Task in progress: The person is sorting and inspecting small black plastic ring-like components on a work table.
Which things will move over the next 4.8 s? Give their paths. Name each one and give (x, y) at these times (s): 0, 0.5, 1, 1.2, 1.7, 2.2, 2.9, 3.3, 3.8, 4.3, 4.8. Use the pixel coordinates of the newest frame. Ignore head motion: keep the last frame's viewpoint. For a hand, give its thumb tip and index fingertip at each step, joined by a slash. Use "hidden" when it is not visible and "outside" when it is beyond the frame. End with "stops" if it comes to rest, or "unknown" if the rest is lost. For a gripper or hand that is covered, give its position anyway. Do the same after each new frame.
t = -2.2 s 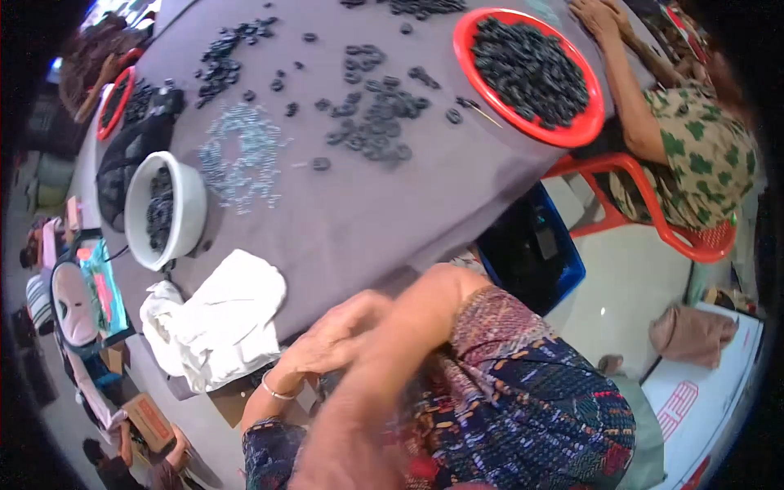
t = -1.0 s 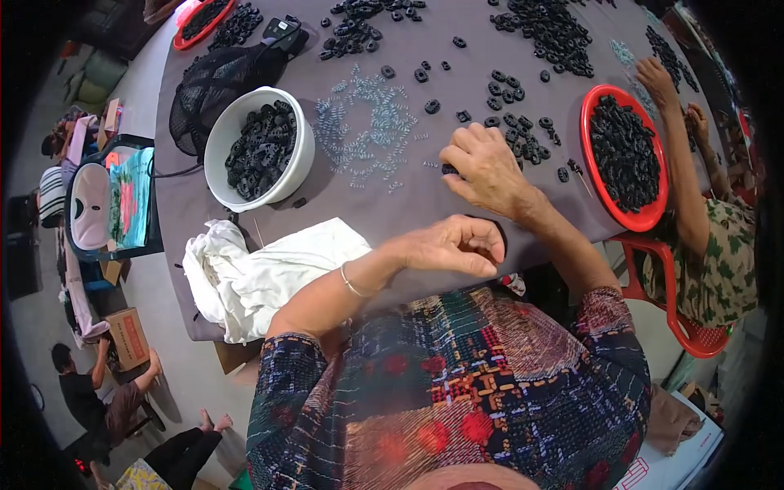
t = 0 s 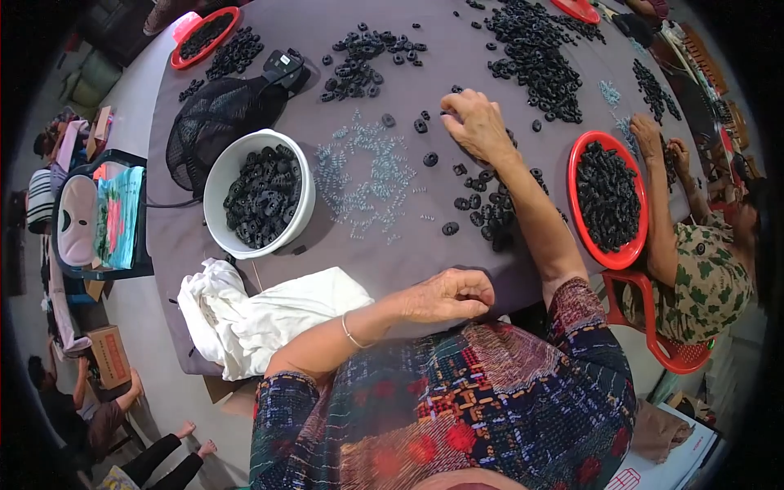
black oval plastic housing: (450, 228) (450, 228) (450, 228) (449, 230) (470, 228) (470, 240) (479, 258) (483, 272) (483, 320) (477, 260) (471, 244)
small black plastic plunger: (443, 114) (445, 178) (448, 201) (450, 210) stops
small metal spring: (426, 218) (426, 218) (426, 218) (426, 218) (426, 218) (426, 218) (426, 218) (426, 218) (427, 215) (453, 202) (481, 240)
left hand: (482, 312)/(486, 305) (480, 314)/(486, 305) (483, 317)/(487, 305) (482, 319)/(487, 306) (477, 286)/(479, 279) (458, 245)/(462, 231) (459, 258)/(469, 248) (474, 276)/(482, 274) (479, 324)/(483, 325) (471, 267)/(478, 262) (457, 249)/(465, 237)
right hand: (448, 117)/(447, 109) (454, 179)/(444, 168) (460, 220)/(451, 207) (462, 235)/(452, 222) (477, 234)/(470, 222) (474, 248)/(470, 236) (482, 269)/(475, 249) (486, 288)/(480, 269) (442, 224)/(442, 215) (461, 212)/(464, 204) (489, 241)/(488, 235)

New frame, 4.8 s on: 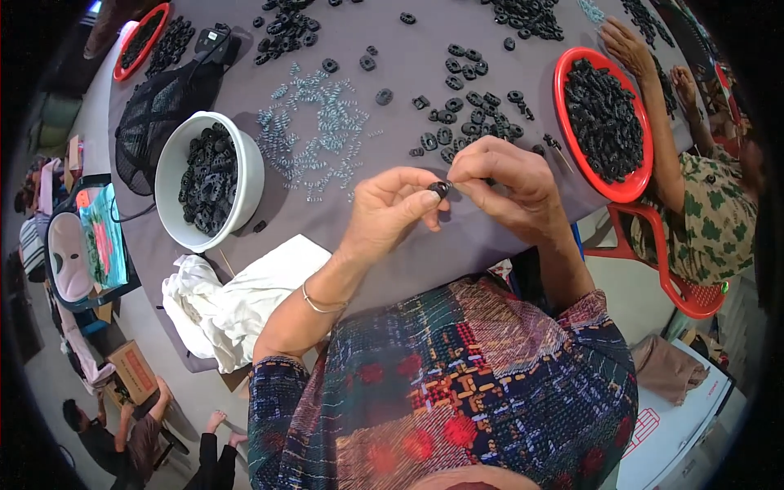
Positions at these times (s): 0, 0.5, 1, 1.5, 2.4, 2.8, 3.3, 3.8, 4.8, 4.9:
black oval plastic housing: (439, 190) (442, 191) (439, 188) (459, 253) (435, 187) stops
small black plastic plunger: (416, 152) (416, 152) (416, 152) (417, 152) (457, 170) (452, 177) (445, 180) stops
left hand: (428, 197)/(437, 181) (434, 198)/(440, 184) (431, 198)/(441, 188) (451, 256)/(460, 253) (422, 190)/(435, 181) (420, 186)/(432, 176) (428, 190)/(434, 175) stops
right hand: (466, 183)/(461, 176) (465, 187)/(456, 176) (467, 184)/(459, 171) (440, 158)/(432, 146) (464, 169)/(462, 157) (461, 183)/(458, 168) (455, 183)/(451, 171) (458, 181)/(453, 173) (450, 178)/(450, 175) (450, 181)/(449, 174)

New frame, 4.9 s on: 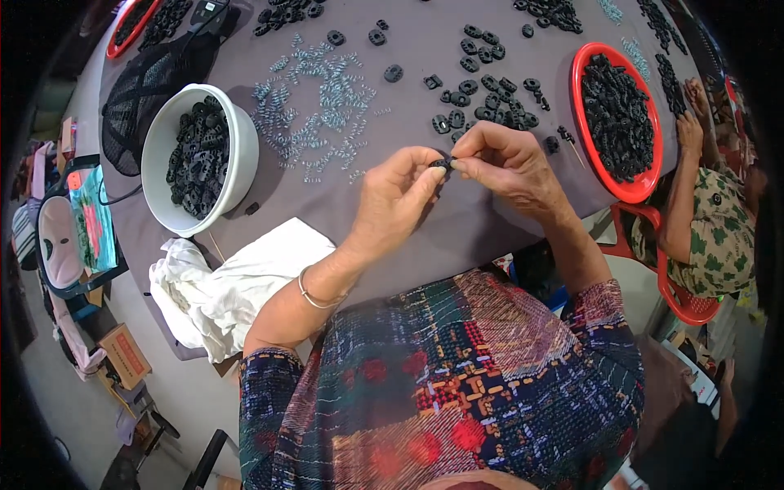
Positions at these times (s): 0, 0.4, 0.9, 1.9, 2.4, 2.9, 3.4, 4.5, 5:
black oval plastic housing: (440, 167) (433, 158) (434, 149) (430, 145) (428, 146) (427, 146) (430, 155) (432, 159) (443, 149)
small black plastic plunger: (450, 163) (441, 153) (444, 143) (431, 135) (428, 137) (427, 136) (431, 145) hidden hidden
left hand: (439, 170)/(442, 165) (431, 164)/(433, 157) (425, 155)/(435, 148) (416, 147)/(429, 144) (417, 148)/(425, 146) (416, 148)/(422, 146) (421, 156)/(427, 157) (411, 149)/(435, 152) (431, 151)/(442, 152)
right hand: (459, 167)/(458, 159) (455, 154)/(458, 152) (454, 155)/(448, 136) (431, 161)/(434, 119) (431, 163)/(433, 122) (426, 161)/(434, 134) (433, 164)/(442, 150) (433, 165)/(441, 152) (434, 165)/(438, 137)

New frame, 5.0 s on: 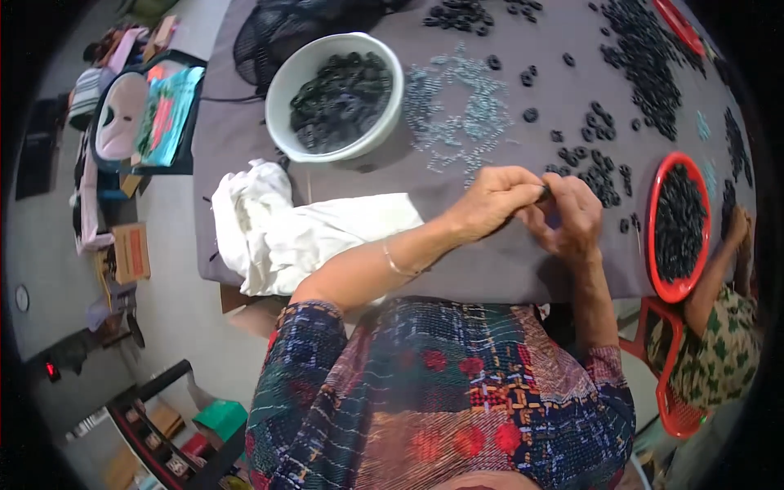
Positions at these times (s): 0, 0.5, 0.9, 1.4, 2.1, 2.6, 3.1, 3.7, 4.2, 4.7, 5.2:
black oval plastic housing: (544, 192) (544, 177) (494, 186) (338, 103) hidden hidden hidden hidden hidden hidden hidden
handful of black plastic rings: hidden hidden hidden hidden hidden hidden hidden (646, 87) (608, 85) (591, 99) (591, 99)
left hand: (534, 190)/(540, 195) (537, 173)/(547, 186) (535, 198)/(545, 195) (541, 190)/(549, 188) (526, 190)/(536, 191) (526, 190)/(535, 193) (522, 189)/(531, 190) (526, 190)/(533, 191) stops
right hand: (532, 202)/(547, 181) (555, 184)/(554, 172) (506, 186)/(506, 172) (351, 118)/(350, 102) (550, 204)/(557, 178) (558, 184)/(560, 159) (556, 187)/(561, 171) (616, 85)/(630, 79) (594, 84)/(597, 76) (568, 145)/(570, 119) (549, 145)/(555, 109)

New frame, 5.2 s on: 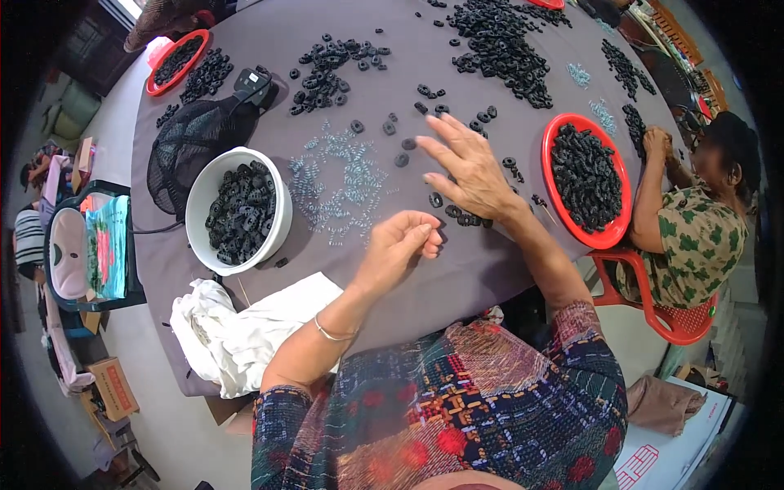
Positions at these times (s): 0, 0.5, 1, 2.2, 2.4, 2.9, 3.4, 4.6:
handful of black plastic rings: (456, 118) (473, 114) (461, 128) stops
left hand: (426, 226)/(437, 223) (427, 227)/(437, 225) (427, 227)/(437, 224) (427, 229)/(436, 226) (427, 228)/(437, 226) (425, 232)/(435, 230) (438, 259)/(443, 251) (435, 254)/(438, 245)
right hand: (432, 176)/(426, 142) (423, 140)/(422, 108) (444, 213)/(430, 179) (458, 192)/(454, 172) (435, 177)/(428, 162) (454, 170)/(445, 159) (444, 172)/(438, 150) (471, 181)/(453, 172)

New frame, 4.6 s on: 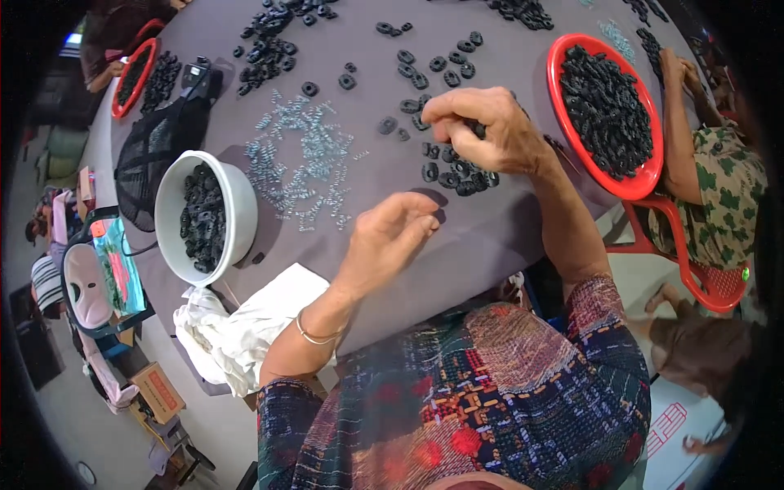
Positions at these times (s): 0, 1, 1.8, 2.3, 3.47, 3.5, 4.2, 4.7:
left hand: (426, 221)/(429, 210) (434, 220)/(437, 209) (432, 222)/(436, 212) (430, 222)/(433, 211) (450, 234)/(446, 224) (453, 242)/(449, 231) (463, 257)/(463, 237) (460, 259)/(460, 243)
right hand: (458, 127)/(431, 119) (420, 156)/(405, 137) (429, 139)/(420, 132) (412, 158)/(400, 140) (417, 145)/(404, 135) (414, 150)/(399, 139) (381, 156)/(352, 153) (385, 169)/(358, 170)

